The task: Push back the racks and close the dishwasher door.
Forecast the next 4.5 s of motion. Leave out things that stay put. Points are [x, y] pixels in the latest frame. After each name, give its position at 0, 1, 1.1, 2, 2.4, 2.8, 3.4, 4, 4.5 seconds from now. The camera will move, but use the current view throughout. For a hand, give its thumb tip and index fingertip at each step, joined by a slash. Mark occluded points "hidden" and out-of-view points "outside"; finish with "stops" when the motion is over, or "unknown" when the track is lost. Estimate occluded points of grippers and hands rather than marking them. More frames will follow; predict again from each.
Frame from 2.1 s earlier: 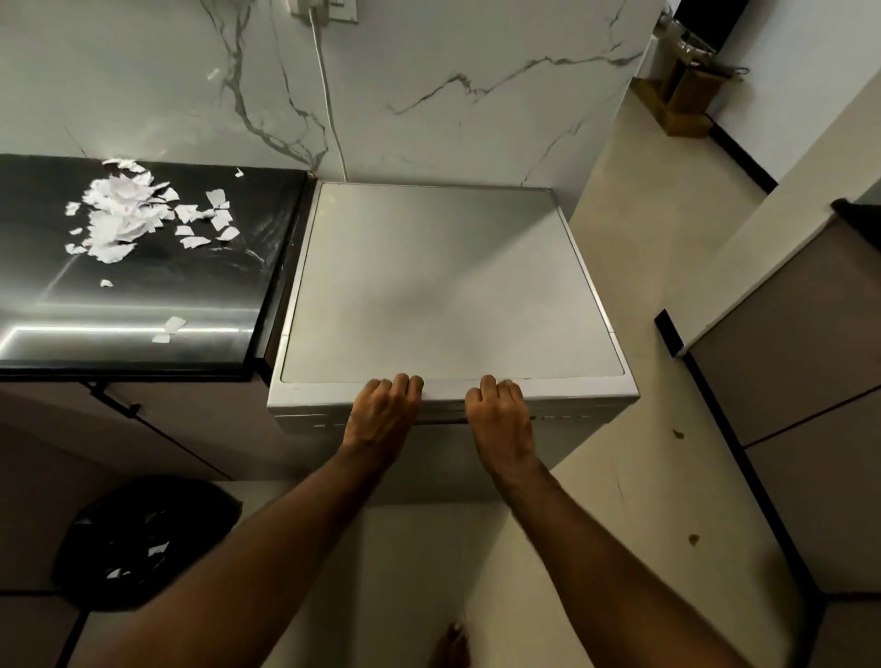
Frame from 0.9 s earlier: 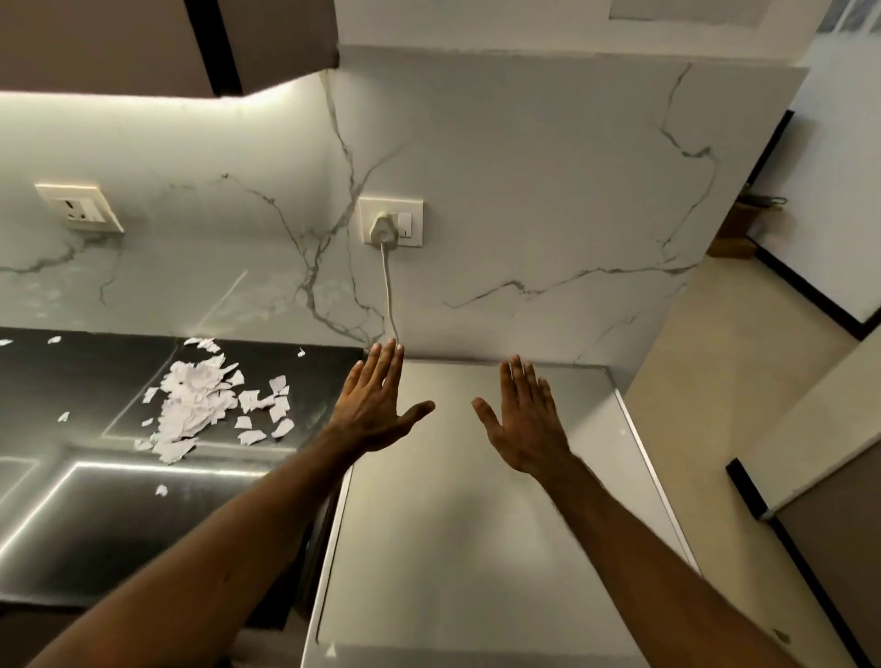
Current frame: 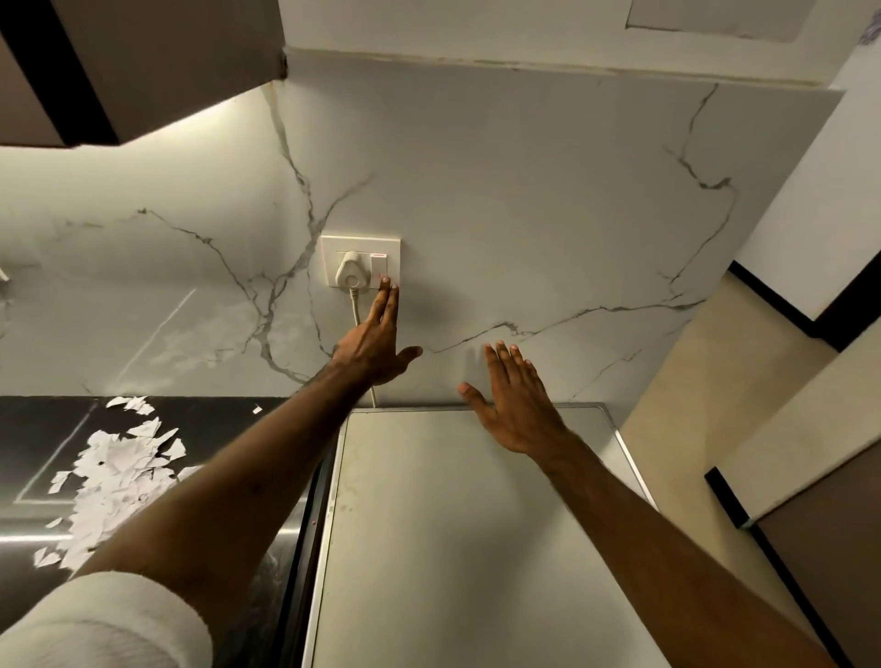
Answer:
left hand: [423, 350]/[394, 283] [415, 541]/[399, 464] [409, 580]/[393, 497] outside outside outside outside outside outside
right hand: [468, 386]/[493, 343] [500, 526]/[527, 471] [504, 571]/[526, 505] outside outside outside outside outside outside

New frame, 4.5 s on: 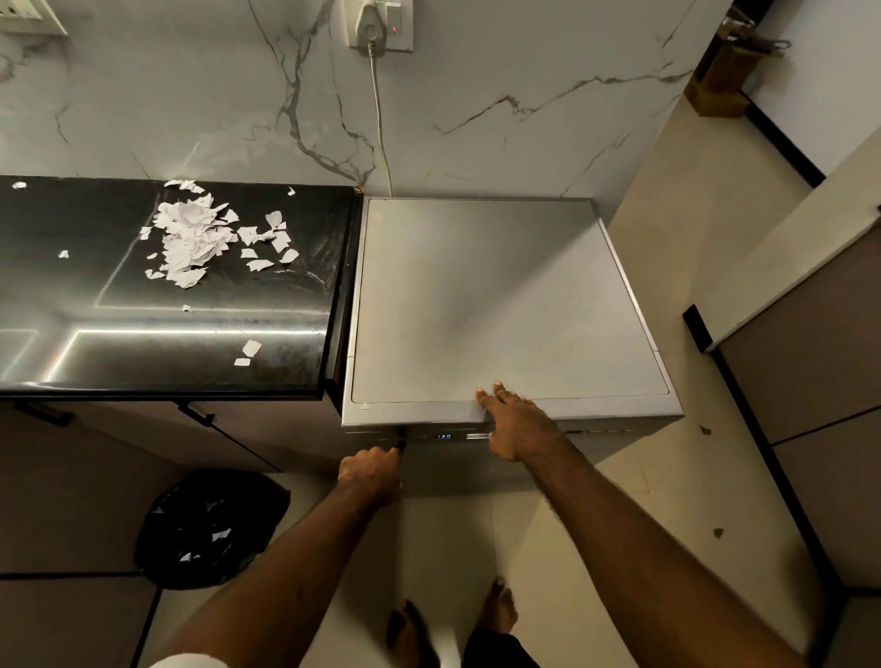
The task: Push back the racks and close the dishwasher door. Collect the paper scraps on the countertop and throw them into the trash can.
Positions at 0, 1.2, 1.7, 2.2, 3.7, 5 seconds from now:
left hand: [398, 482]/[396, 454] [505, 435]/[533, 392] [504, 447]/[529, 394] [505, 448]/[530, 393] [211, 410]/[201, 362] [161, 327]/[160, 305]
right hand: [494, 436]/[482, 384] [608, 468]/[610, 470] [617, 478]/[631, 439] [624, 463]/[626, 447] [232, 398]/[239, 365] [186, 259]/[190, 226]

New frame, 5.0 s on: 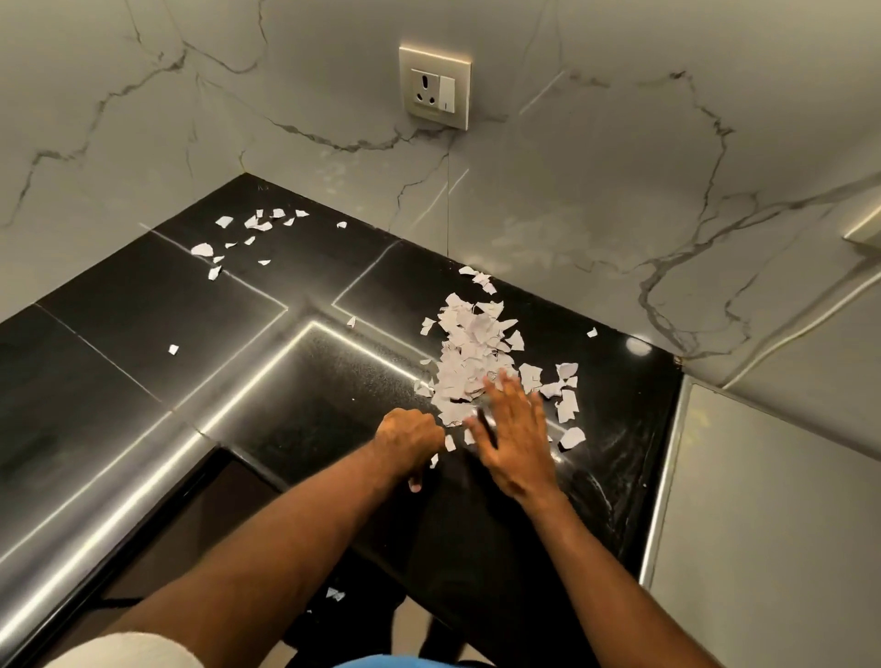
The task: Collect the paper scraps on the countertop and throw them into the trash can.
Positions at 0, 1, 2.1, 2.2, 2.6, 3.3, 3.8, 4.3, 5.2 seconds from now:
pile of white paper scraps: [472, 358] [451, 369] [441, 372] [442, 376] [443, 369] [447, 375] [433, 402] [426, 410] [413, 416]
left hand: [414, 487]/[419, 446] [420, 482]/[419, 442] [402, 433]/[356, 372] [389, 443]/[356, 371] [372, 445]/[361, 403] [366, 430]/[364, 399] [367, 446]/[354, 372] stops
right hand: [471, 417]/[490, 373] [549, 340]/[583, 326] [503, 331]/[511, 316] [524, 319]/[546, 309] [501, 332]/[495, 324] [454, 276]/[460, 268] [462, 337]/[450, 334] [451, 347]/[450, 334] [385, 333]/[380, 323]

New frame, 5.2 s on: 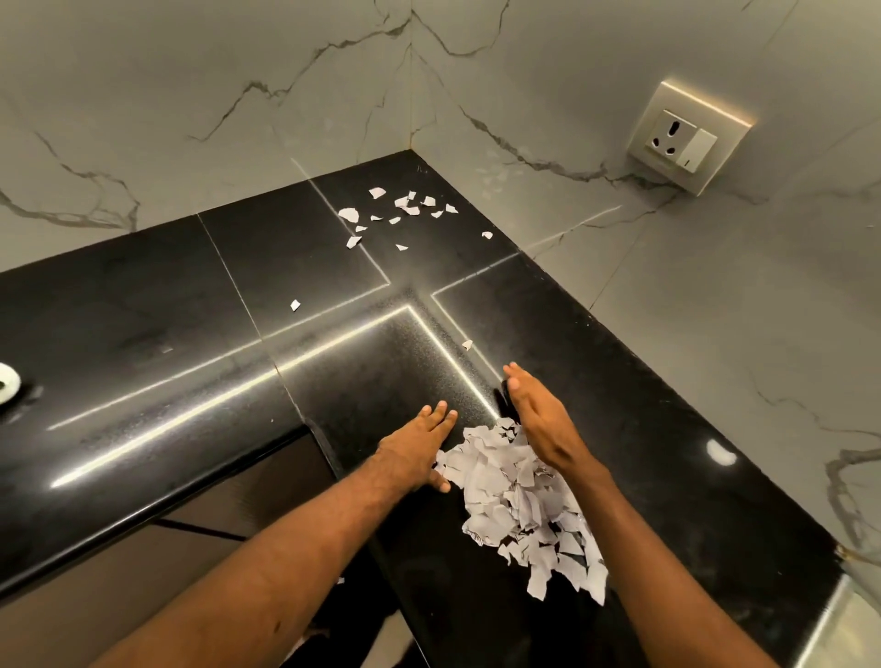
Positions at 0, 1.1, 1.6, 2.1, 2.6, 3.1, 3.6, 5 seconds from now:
pile of white paper scraps: [518, 496] [510, 511] [532, 434] stops
left hand: [443, 490]/[452, 407] [428, 473]/[441, 412] [370, 439]/[381, 418] [321, 348]/[292, 301] [340, 339]/[328, 280] [331, 352]/[350, 299] [322, 345]/[350, 301] [407, 232]/[422, 228]
right hand: [512, 384]/[506, 366] [462, 440]/[461, 429] [399, 393]/[425, 355] [379, 385]/[417, 342] [377, 383]/[411, 333] [379, 382]/[411, 332] [365, 353]/[399, 334] [399, 285]/[435, 264]

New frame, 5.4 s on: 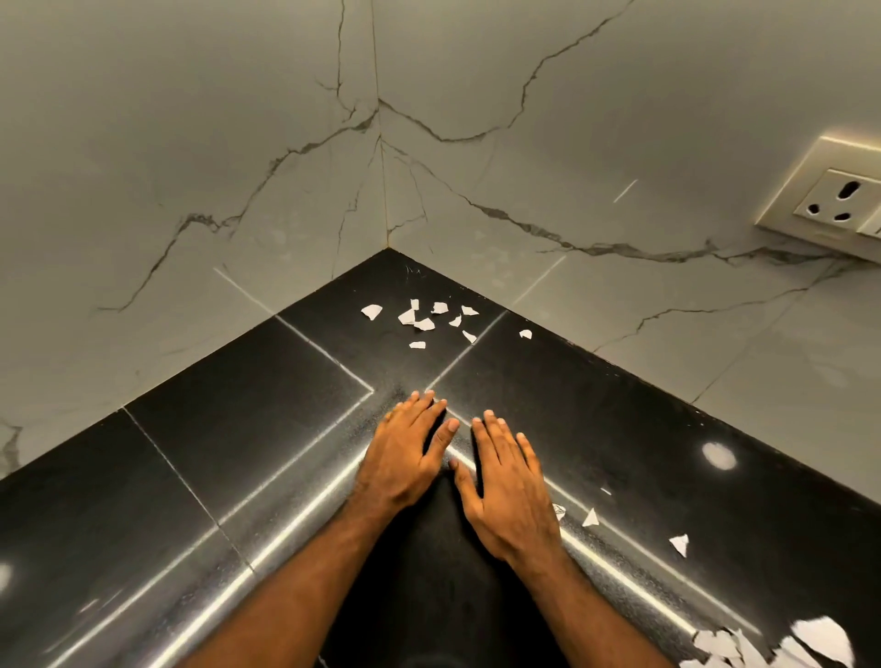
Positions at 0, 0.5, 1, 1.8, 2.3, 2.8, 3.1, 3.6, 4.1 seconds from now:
pile of white paper scraps: [757, 652] [757, 652] [757, 652] [757, 652] [757, 652] [757, 652] [757, 652] [757, 652] outside
small bunch of white paper scraps: [423, 320] [423, 320] [433, 312] [585, 495] [592, 512] [563, 506] [617, 587] [633, 591] [669, 628]
left hand: [451, 423]/[443, 397] [426, 361]/[426, 371] [438, 301]/[410, 291] [506, 400]/[523, 391] [520, 460]/[490, 416] [547, 479]/[532, 438] [601, 544]/[567, 489] [620, 564]/[585, 510] [650, 586]/[602, 518]
right hand: [458, 461]/[478, 417] [458, 448]/[479, 441] [458, 445]/[477, 435] [476, 443]/[480, 422] [488, 435]/[512, 410] [567, 535]/[546, 503] [609, 558]/[589, 570] [581, 469]/[558, 445] [717, 535]/[672, 487]

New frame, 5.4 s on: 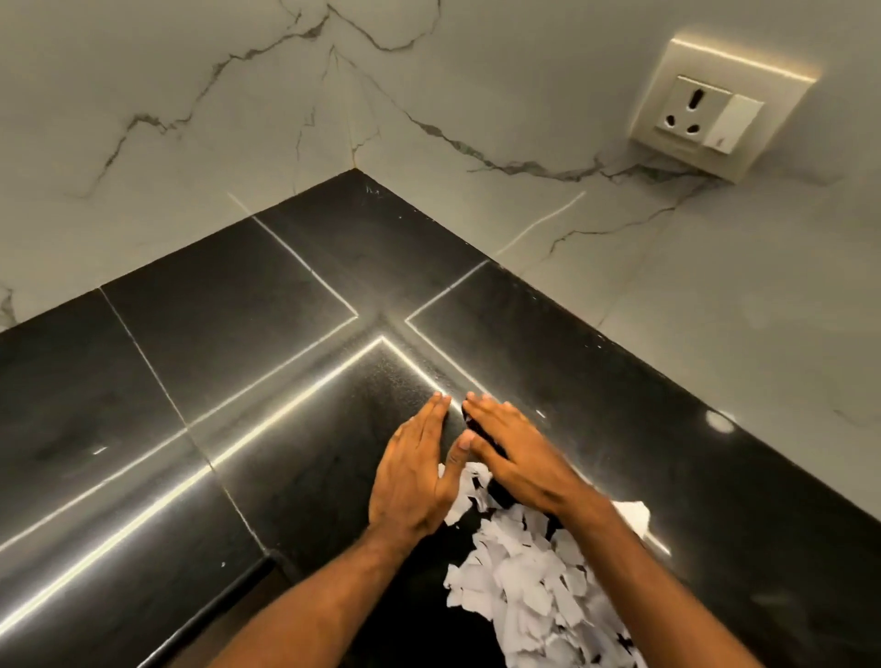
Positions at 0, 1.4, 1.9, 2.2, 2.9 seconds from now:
pile of white paper scraps: [530, 578] [526, 576] [535, 579] [526, 551] [541, 554]
left hand: [464, 436]/[445, 396] [508, 625]/[457, 520] outside/[523, 566] outside/[548, 590] [576, 612]/[583, 592]
right hand: [467, 435]/[463, 398] [615, 641]/[638, 595] outside/[615, 610] [563, 666]/[553, 589] [602, 622]/[583, 606]

